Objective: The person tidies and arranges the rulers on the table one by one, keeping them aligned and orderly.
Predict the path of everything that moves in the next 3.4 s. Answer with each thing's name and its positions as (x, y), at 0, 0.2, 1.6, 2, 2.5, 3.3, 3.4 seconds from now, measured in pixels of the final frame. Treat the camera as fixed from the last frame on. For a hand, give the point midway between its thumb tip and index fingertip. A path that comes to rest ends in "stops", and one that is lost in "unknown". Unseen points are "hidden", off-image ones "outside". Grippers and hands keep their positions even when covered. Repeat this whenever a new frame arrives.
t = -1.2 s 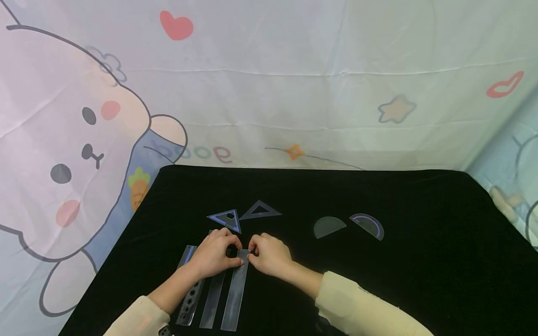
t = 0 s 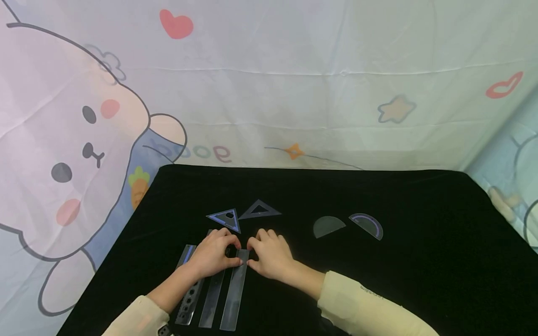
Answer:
left hand: (241, 251) (241, 251) (232, 231) (223, 219) (212, 207) (211, 201) (213, 201)
right hand: (248, 250) (248, 251) (249, 235) (251, 226) (251, 220) (246, 215) (245, 215)

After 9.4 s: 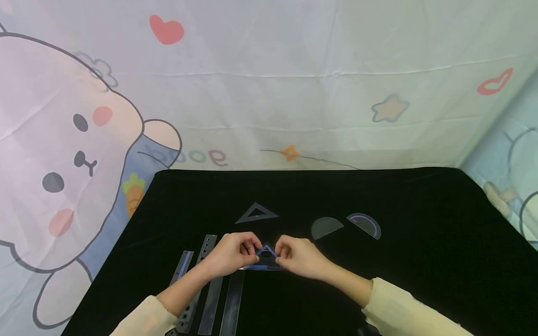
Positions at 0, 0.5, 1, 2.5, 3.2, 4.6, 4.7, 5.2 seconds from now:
blue-edged set square: (266, 260) (269, 273) (273, 287) (276, 316) (276, 319) stops
left hand: (258, 249) (262, 262) (265, 275) (266, 303) (266, 305) (268, 298) (267, 293) (261, 265)
right hand: (274, 253) (278, 263) (281, 276) (283, 302) (284, 306) (285, 297) (284, 293) (279, 272)

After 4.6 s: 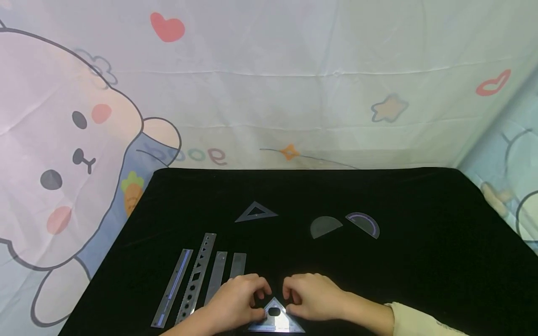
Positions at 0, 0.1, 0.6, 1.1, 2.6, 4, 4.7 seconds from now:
left hand: (267, 296) (266, 291) (261, 263) (253, 238) (234, 203) (243, 202) (244, 206)
right hand: (285, 295) (283, 292) (278, 271) (278, 240) (279, 202) (274, 201) (271, 202)

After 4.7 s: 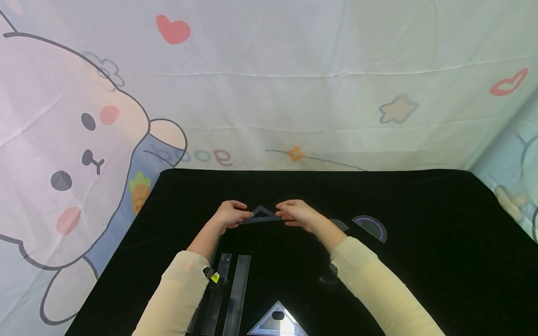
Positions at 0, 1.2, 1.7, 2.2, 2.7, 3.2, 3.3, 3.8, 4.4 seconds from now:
clear gray set square: (262, 215) (267, 217) (270, 224) (275, 232) (282, 241) (290, 253) (292, 257) (304, 267) (316, 278)
left hand: (249, 208) (259, 217) (260, 223) (264, 228) (272, 236) (279, 248) (280, 250) (290, 260) (301, 271)
right hand: (276, 204) (273, 209) (275, 216) (281, 224) (290, 233) (297, 244) (299, 247) (311, 258) (322, 269)

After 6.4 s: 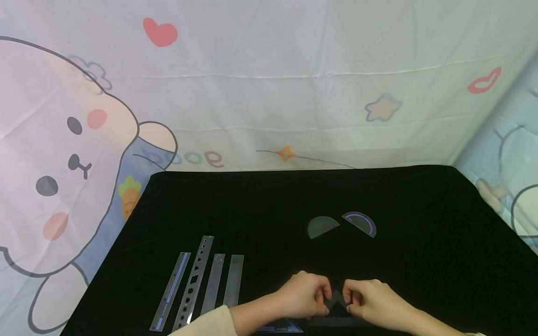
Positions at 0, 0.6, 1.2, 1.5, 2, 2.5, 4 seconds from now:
left hand: (322, 299) (324, 302) (326, 302) (325, 302) (325, 300) (325, 297) (306, 233)
right hand: (339, 298) (340, 301) (342, 304) (341, 305) (342, 303) (342, 300) (329, 239)

